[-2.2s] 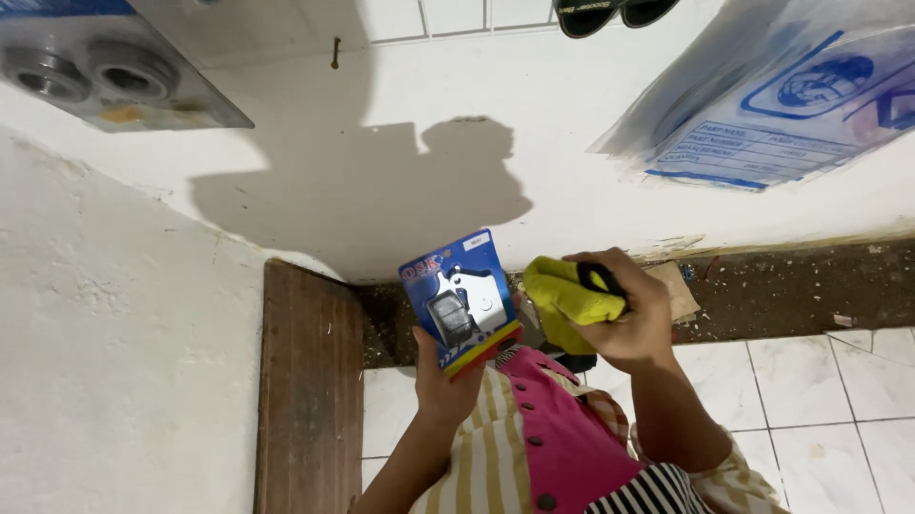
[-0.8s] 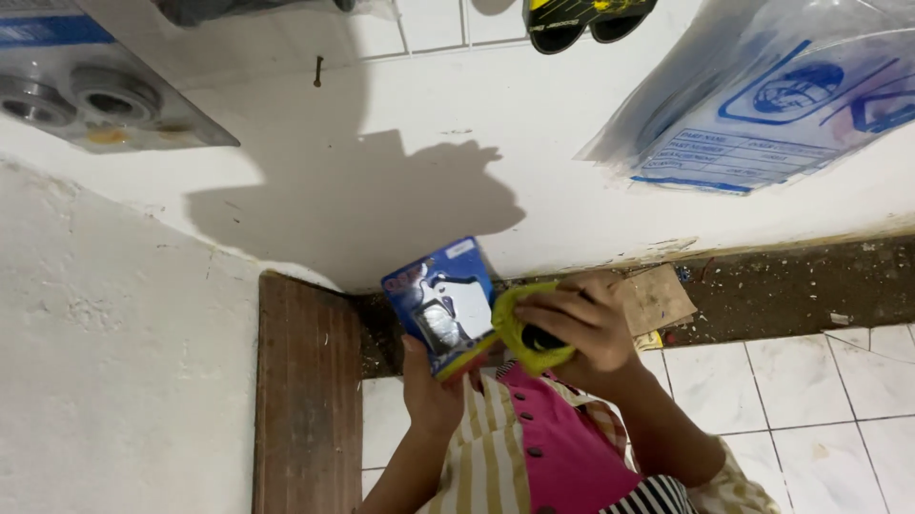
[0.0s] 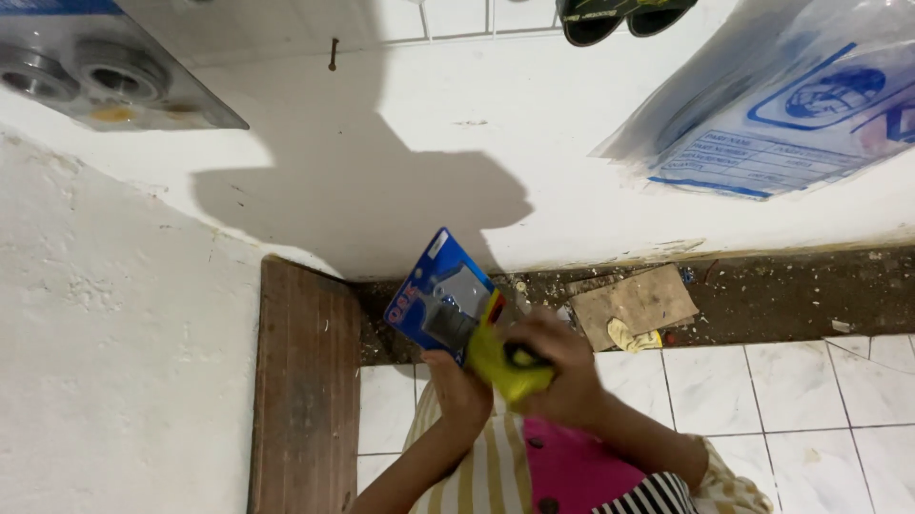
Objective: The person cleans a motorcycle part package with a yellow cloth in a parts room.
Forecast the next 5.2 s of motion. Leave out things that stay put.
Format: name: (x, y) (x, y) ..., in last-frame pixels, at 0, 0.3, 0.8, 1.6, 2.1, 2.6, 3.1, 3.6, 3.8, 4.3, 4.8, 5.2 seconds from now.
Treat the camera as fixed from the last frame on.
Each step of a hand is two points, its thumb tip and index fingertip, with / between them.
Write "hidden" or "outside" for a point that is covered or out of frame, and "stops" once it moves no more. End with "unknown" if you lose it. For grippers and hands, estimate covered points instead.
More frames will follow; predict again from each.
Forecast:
yellow cloth with black trim: (506, 364) (504, 385) (507, 375) (500, 378) (519, 327) (533, 315) (502, 357) (532, 303) (501, 356) (524, 318) (498, 355) (504, 344)
blue OSK brake pad package: (446, 300) (462, 299) (468, 305) (487, 299) (489, 299) (498, 315) (469, 296) (477, 311) (471, 294) (463, 308) (468, 292) (476, 288)
left hand: (452, 354)/(420, 330) (442, 345)/(467, 314) (438, 357)/(481, 316) (446, 342)/(482, 299) (439, 351)/(475, 284) (449, 350)/(489, 306) (440, 343)/(476, 316) (434, 345)/(463, 321) (435, 341)/(469, 318) (435, 343)/(466, 323) (453, 346)/(480, 325) (476, 354)/(487, 337)
right hand: (508, 382)/(509, 330) (501, 387)/(498, 343) (502, 385)/(497, 341) (494, 386)/(494, 340) (502, 344)/(511, 293) (512, 339)/(523, 288) (498, 366)/(500, 323) (508, 313)/(525, 283) (497, 360)/(509, 311) (506, 335)/(516, 290) (494, 359)/(497, 311) (495, 343)/(506, 305)

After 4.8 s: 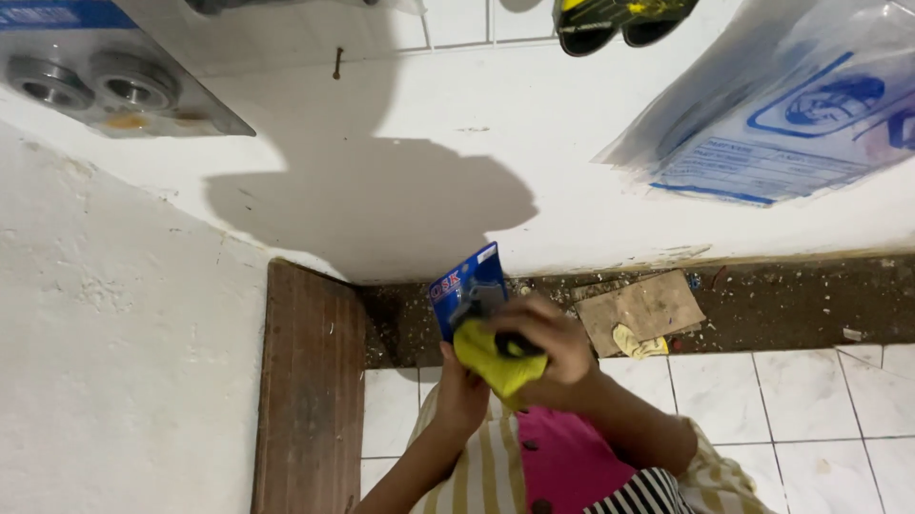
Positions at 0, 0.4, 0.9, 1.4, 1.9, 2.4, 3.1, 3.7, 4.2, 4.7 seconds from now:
yellow cloth with black trim: (497, 360) (503, 348) (531, 317) (516, 364) (514, 366) (507, 384) (516, 377) (549, 323) (578, 337) (524, 384)
blue OSK brake pad package: (470, 297) (478, 292) (471, 318) (474, 305) (494, 298) (478, 299) (470, 308) (482, 319) (514, 314) (509, 303)
left hand: (455, 351)/(482, 330) (477, 359)/(489, 342) (463, 352)/(481, 332) (442, 347)/(483, 328) (452, 348)/(495, 330) (443, 353)/(495, 327) (445, 356)/(475, 326) (477, 354)/(473, 323) (489, 325)/(473, 285) (476, 305)/(532, 301)
right hand: (494, 363)/(497, 316) (494, 348)/(505, 310) (515, 335)/(530, 292) (503, 358)/(516, 321) (506, 367)/(517, 323) (499, 391)/(500, 344) (506, 376)/(510, 335) (538, 326)/(546, 284) (565, 329)/(572, 299) (520, 386)/(533, 346)

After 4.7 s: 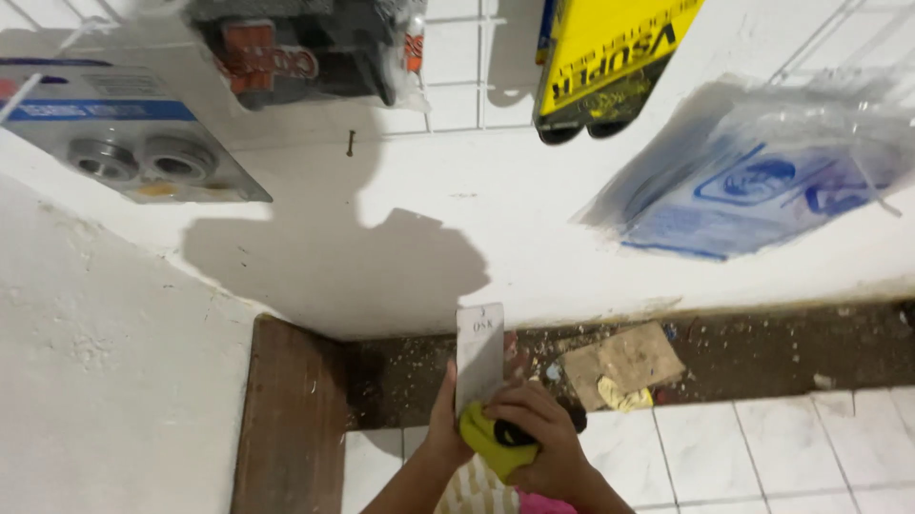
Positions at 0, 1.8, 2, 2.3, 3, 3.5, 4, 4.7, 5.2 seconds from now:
yellow cloth with black trim: (496, 440) (543, 330) (517, 408) (524, 433) (510, 424) (530, 373) (533, 373) (519, 379) (523, 378)
blue OSK brake pad package: (480, 360) hidden (500, 378) (498, 362) (484, 357) (492, 378) (492, 389) (479, 385) (465, 384)
right hand: (493, 443)/(502, 401) (537, 327)/(550, 293) (520, 402)/(531, 364) (515, 433)/(527, 383) (500, 412)/(508, 379) (515, 382)/(522, 352) (519, 375)/(526, 343) (513, 384)/(516, 352) (514, 394)/(518, 345)

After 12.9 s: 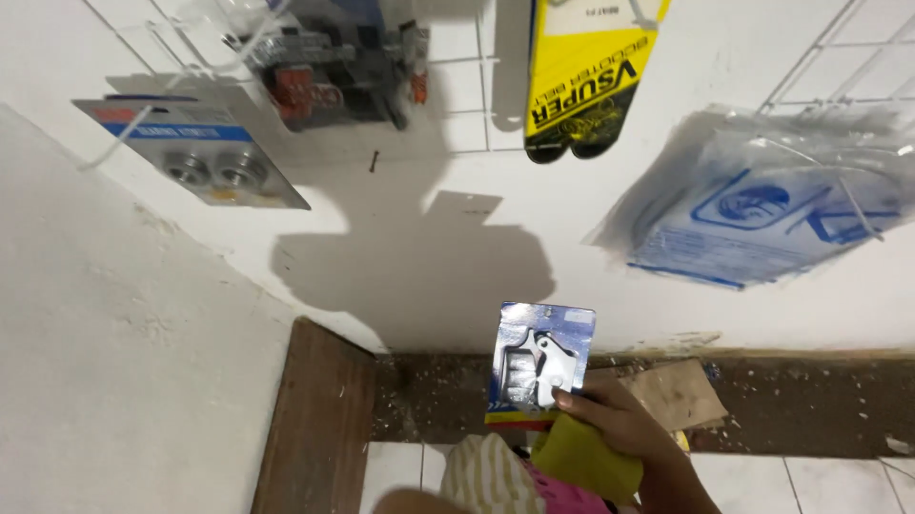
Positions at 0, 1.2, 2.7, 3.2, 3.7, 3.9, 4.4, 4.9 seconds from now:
yellow cloth with black trim: (586, 458) (563, 384) (562, 383) (551, 403) (570, 387) (544, 421) (544, 409) (535, 426)
blue OSK brake pad package: (539, 364) (522, 369) (524, 366) (518, 361) (525, 372) (513, 349) (514, 344) (489, 350)
right hand: (563, 404)/(550, 406) (641, 344)/(618, 357) (543, 401)/(556, 360) (547, 405)/(554, 381) (555, 405)/(563, 368) (546, 414)/(556, 376) (539, 420)/(545, 391) (534, 419)/(539, 381)

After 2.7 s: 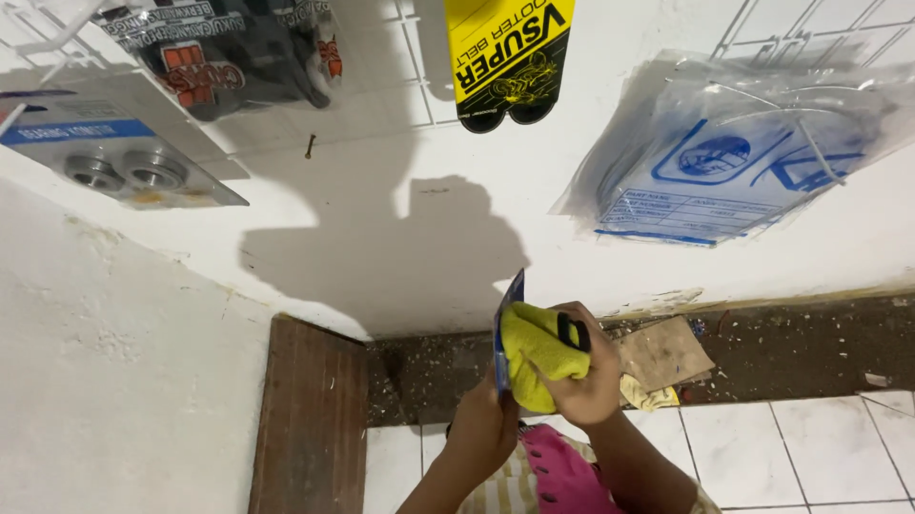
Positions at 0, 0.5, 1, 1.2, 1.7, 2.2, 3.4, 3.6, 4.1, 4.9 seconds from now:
yellow cloth with black trim: (542, 353) (533, 373) (551, 356) (527, 391) (525, 380) (517, 398) (532, 354) (531, 372) (534, 387) (530, 381)
blue OSK brake pad package: (506, 336) (500, 332) (509, 342) (494, 320) (496, 314) (471, 322) (494, 331) (498, 337) stops
left hand: (508, 395)/(510, 367) (504, 399)/(502, 362) (507, 404)/(507, 368) (518, 405)/(507, 373) (508, 407)/(490, 370) (497, 400)/(480, 361) (495, 398)/(493, 364) (494, 399)/(488, 352) (483, 399)/(480, 346) (493, 408)/(489, 378)
right hand: (524, 372)/(535, 329) (530, 375)/(535, 350) (537, 375)/(543, 337) (529, 384)/(538, 345) (521, 392)/(526, 362) (516, 390)/(519, 352) (516, 376)/(522, 321) (506, 391)/(518, 331) (514, 401)/(519, 345) (512, 391)/(517, 348)

